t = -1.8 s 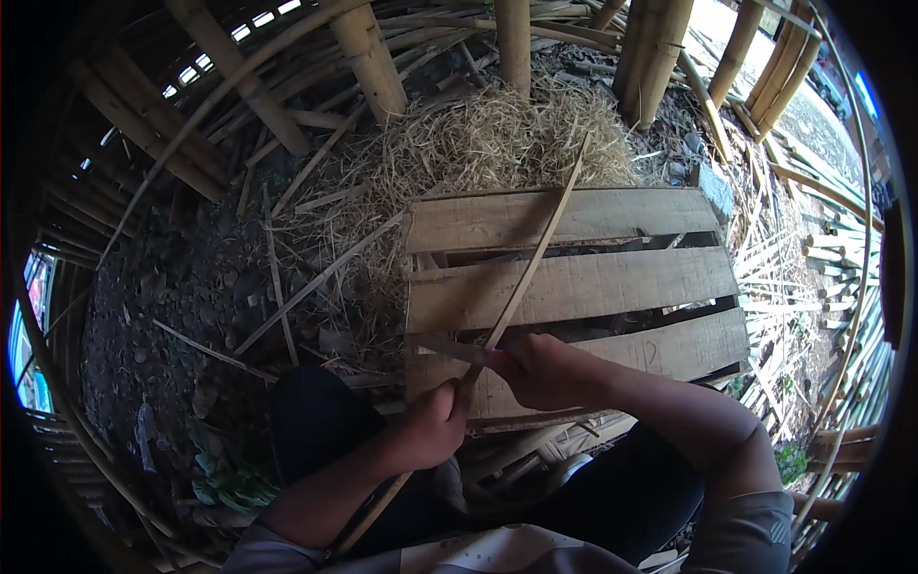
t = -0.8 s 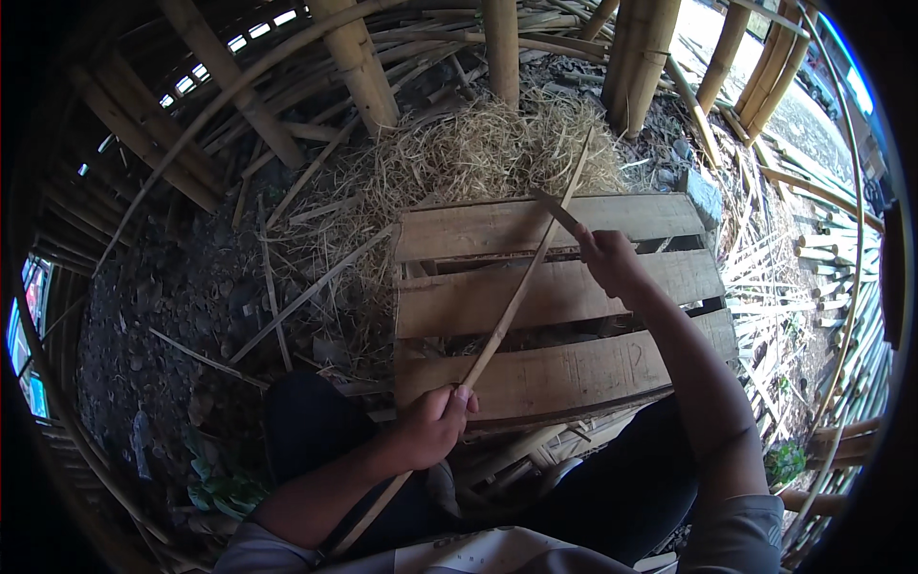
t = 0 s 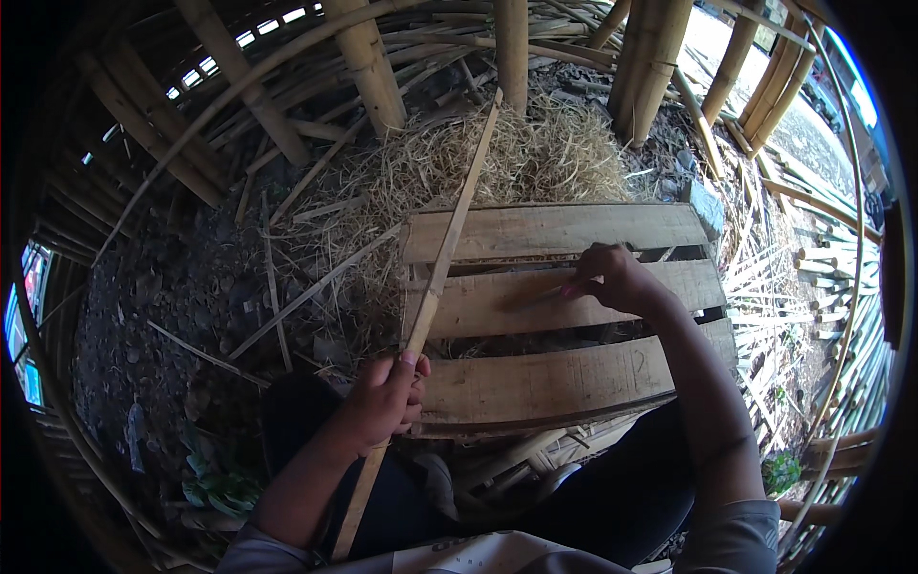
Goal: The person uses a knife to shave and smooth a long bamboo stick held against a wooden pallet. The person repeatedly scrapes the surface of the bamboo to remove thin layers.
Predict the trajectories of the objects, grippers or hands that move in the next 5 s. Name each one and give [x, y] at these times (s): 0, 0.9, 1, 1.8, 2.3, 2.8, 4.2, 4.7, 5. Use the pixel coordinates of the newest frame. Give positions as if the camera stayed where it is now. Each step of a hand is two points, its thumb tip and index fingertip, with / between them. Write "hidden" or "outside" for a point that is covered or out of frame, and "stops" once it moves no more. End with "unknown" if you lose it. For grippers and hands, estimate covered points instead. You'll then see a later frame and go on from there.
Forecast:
long bamboo strip: [427, 307] [422, 307] [424, 307] [427, 307] [430, 309] [427, 308] [530, 368] [524, 350] [521, 348]
knife with pink handle: [559, 291] [500, 321] [535, 248] [565, 255] [563, 244] [521, 310] [599, 230] [537, 283] [533, 290]
left hand: [413, 352]/[423, 377] [409, 350]/[422, 374] [409, 350]/[423, 374] [413, 351]/[426, 374] [414, 353]/[427, 377] [412, 354]/[425, 377] [493, 436]/[483, 452] [495, 409]/[496, 434] [492, 400]/[497, 426]
right hand: [573, 283]/[563, 275] [530, 307]/[519, 299] [549, 272]/[541, 263] [579, 271]/[573, 264] [587, 256]/[583, 256] [546, 312]/[540, 305] [598, 234]/[615, 260] [540, 296]/[562, 316] [527, 307]/[553, 325]

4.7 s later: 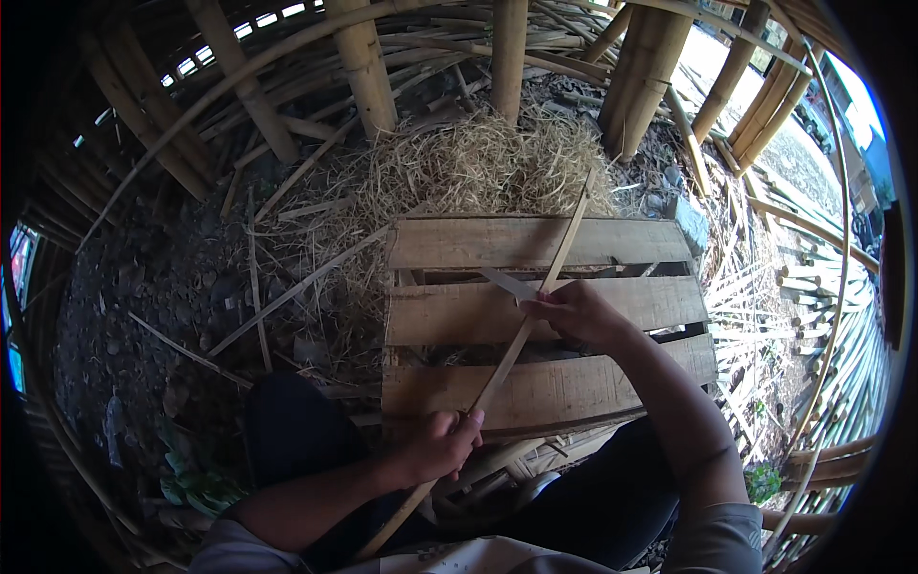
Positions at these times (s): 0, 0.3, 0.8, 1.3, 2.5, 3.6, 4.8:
knife with pink handle: [525, 293] [521, 300] [561, 257] [554, 269] [560, 256] [541, 277] [493, 341]
left hand: [479, 416]/[479, 441] [476, 407]/[480, 432] [460, 411]/[445, 424] [461, 414]/[445, 426] [462, 407]/[448, 428] [462, 416]/[446, 426] [464, 407]/[449, 426]
right hand: [528, 306]/[547, 326] [514, 316]/[539, 335] [570, 258]/[585, 281] [562, 270]/[579, 297] [552, 268]/[570, 291] [539, 291]/[555, 313] [515, 325]/[536, 348]

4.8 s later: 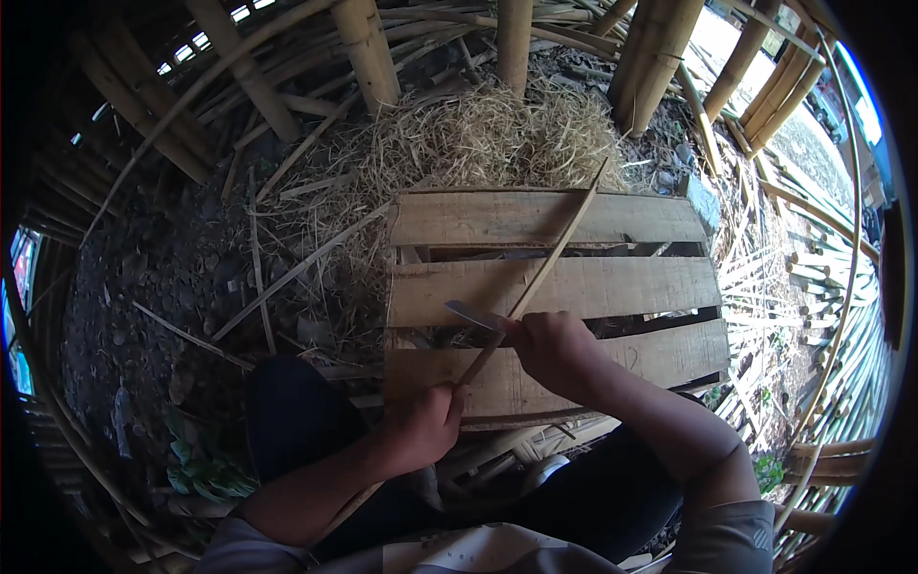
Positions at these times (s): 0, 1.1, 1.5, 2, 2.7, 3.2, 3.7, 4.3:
long bamboo strip: [495, 342] [493, 342] [478, 330] [439, 303] [488, 329] [477, 342] [474, 343] [474, 352]
knife with pink handle: [496, 323] [497, 316] [520, 283] [559, 329] [495, 331] [488, 325] [483, 333] [507, 289]
left hand: [466, 393]/[451, 412] [465, 397]/[450, 406] [452, 377]/[447, 402] [418, 341]/[427, 376] [464, 375]/[465, 408] [461, 393]/[454, 426] [460, 392]/[461, 420] [457, 403]/[458, 435]
right hand: [519, 306]/[541, 330] [513, 324]/[531, 329] [537, 300]/[544, 305] [570, 329]/[572, 321] [517, 317]/[523, 320] [520, 311]/[524, 322] [504, 321]/[512, 326] [526, 292]/[532, 295]

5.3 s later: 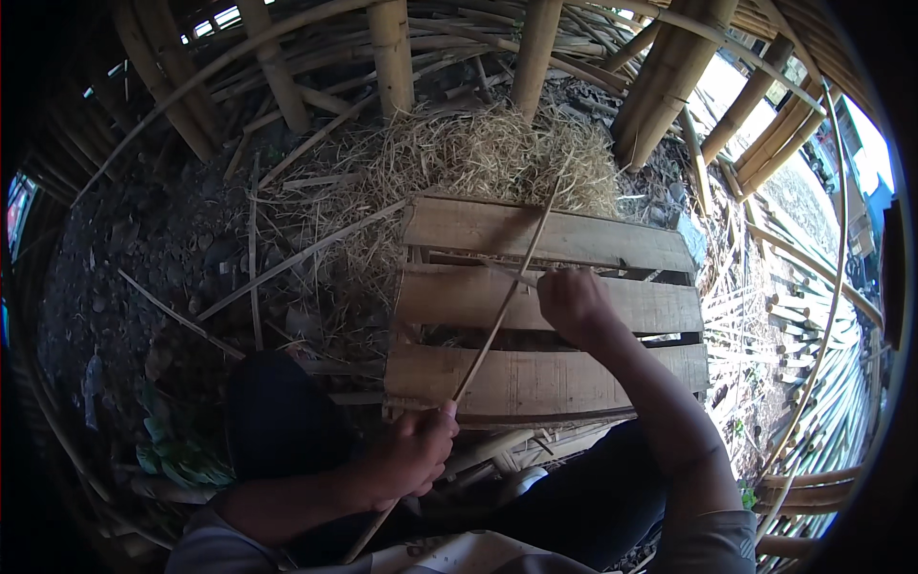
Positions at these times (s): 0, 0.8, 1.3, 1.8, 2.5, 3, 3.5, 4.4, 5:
long bamboo strip: [479, 359] [488, 353] [498, 364] [500, 363] [492, 362] [493, 363] [490, 360] [486, 356] [490, 363]
knife with pink handle: [528, 280] [484, 338] [491, 361] [487, 384] [509, 327] [503, 338] [498, 346] [497, 338] [498, 338]
left hand: [452, 403]/[451, 441] [455, 382]/[463, 424] [465, 396]/[470, 435] [466, 409]/[470, 446] [463, 409]/[465, 447] [462, 409]/[462, 450] [462, 403]/[463, 441] [456, 401]/[459, 437] [458, 416]/[459, 450]
right hand: [552, 284]/[561, 301] [470, 361]/[487, 371] [514, 375]/[516, 374] [523, 364]/[524, 365] [534, 329]/[538, 340] [540, 323]/[542, 326] [535, 320]/[542, 337] [535, 311]/[537, 322] [540, 303]/[547, 316]

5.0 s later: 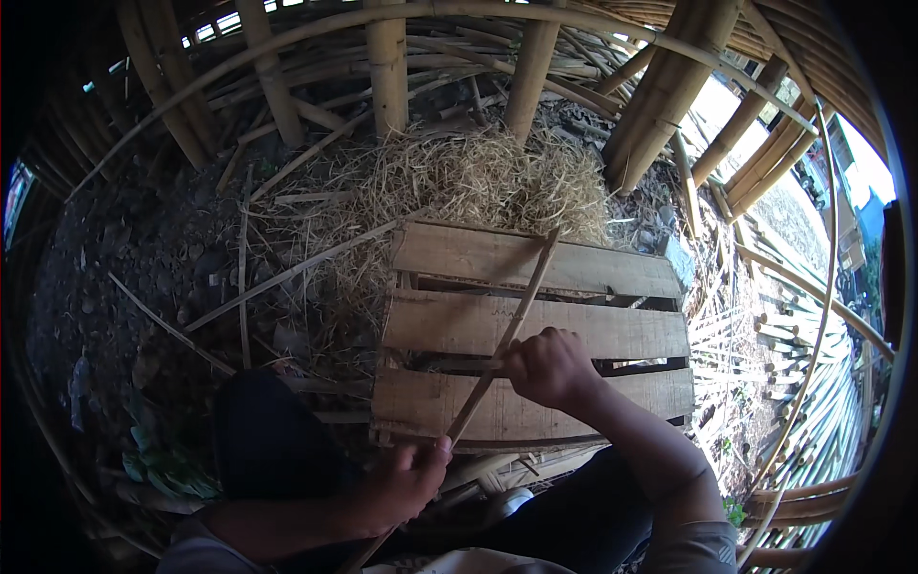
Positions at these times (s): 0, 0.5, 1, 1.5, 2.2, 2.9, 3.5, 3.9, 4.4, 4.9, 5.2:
long bamboo strip: [479, 390] [479, 395] [494, 393] [477, 392] [470, 392] [476, 390] [462, 382] [469, 384] [474, 384] [458, 383] [456, 385]
knife with pink handle: [488, 364] [530, 312] [556, 313] [522, 319] [525, 318] [551, 287] [525, 288] [539, 268] [574, 245] [507, 293] [501, 323]
left hand: [446, 441]/[447, 473] [445, 447]/[446, 481] [454, 446]/[452, 481] [443, 450]/[447, 486] [432, 450]/[442, 483] [443, 455]/[447, 485] [432, 444]/[436, 485] [428, 440]/[437, 475] [434, 444]/[435, 484] [426, 441]/[438, 477] [425, 441]/[437, 477]
right hand: [530, 331]/[537, 344] [551, 313]/[554, 325] [569, 305]/[575, 320] [544, 317]/[557, 326] [544, 300]/[557, 310] [565, 274]/[574, 280] [544, 281]/[559, 291] [549, 257]/[559, 270] [575, 257]/[583, 264] [535, 289]/[545, 292] [533, 305]/[537, 312]

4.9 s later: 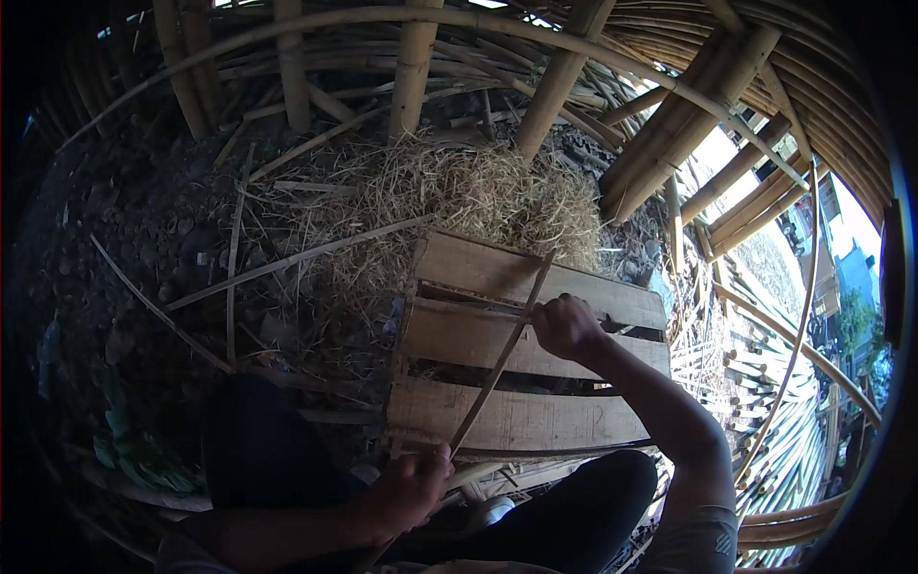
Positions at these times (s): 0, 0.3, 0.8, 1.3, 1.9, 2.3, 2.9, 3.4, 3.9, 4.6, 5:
knife with pink handle: [522, 311] [516, 340] [508, 360] [532, 353] [475, 422] [487, 415] [469, 411] [474, 394] [492, 363] [481, 400] [497, 382]
left hand: [450, 449]/[456, 485] [449, 450]/[456, 484] [453, 458]/[450, 490] [455, 467]/[449, 490] [454, 471]/[448, 488] [453, 470]/[450, 485] [447, 459]/[446, 477] stops
right hand: [548, 311]/[558, 314] [548, 327]/[552, 333] [532, 362]/[541, 369] [543, 364]/[551, 376] [509, 419]/[518, 432] [501, 408]/[512, 421] [502, 408]/[510, 419] [507, 399]/[515, 412] [515, 371]/[522, 384] [517, 384]/[518, 392] [533, 354]/[536, 364]

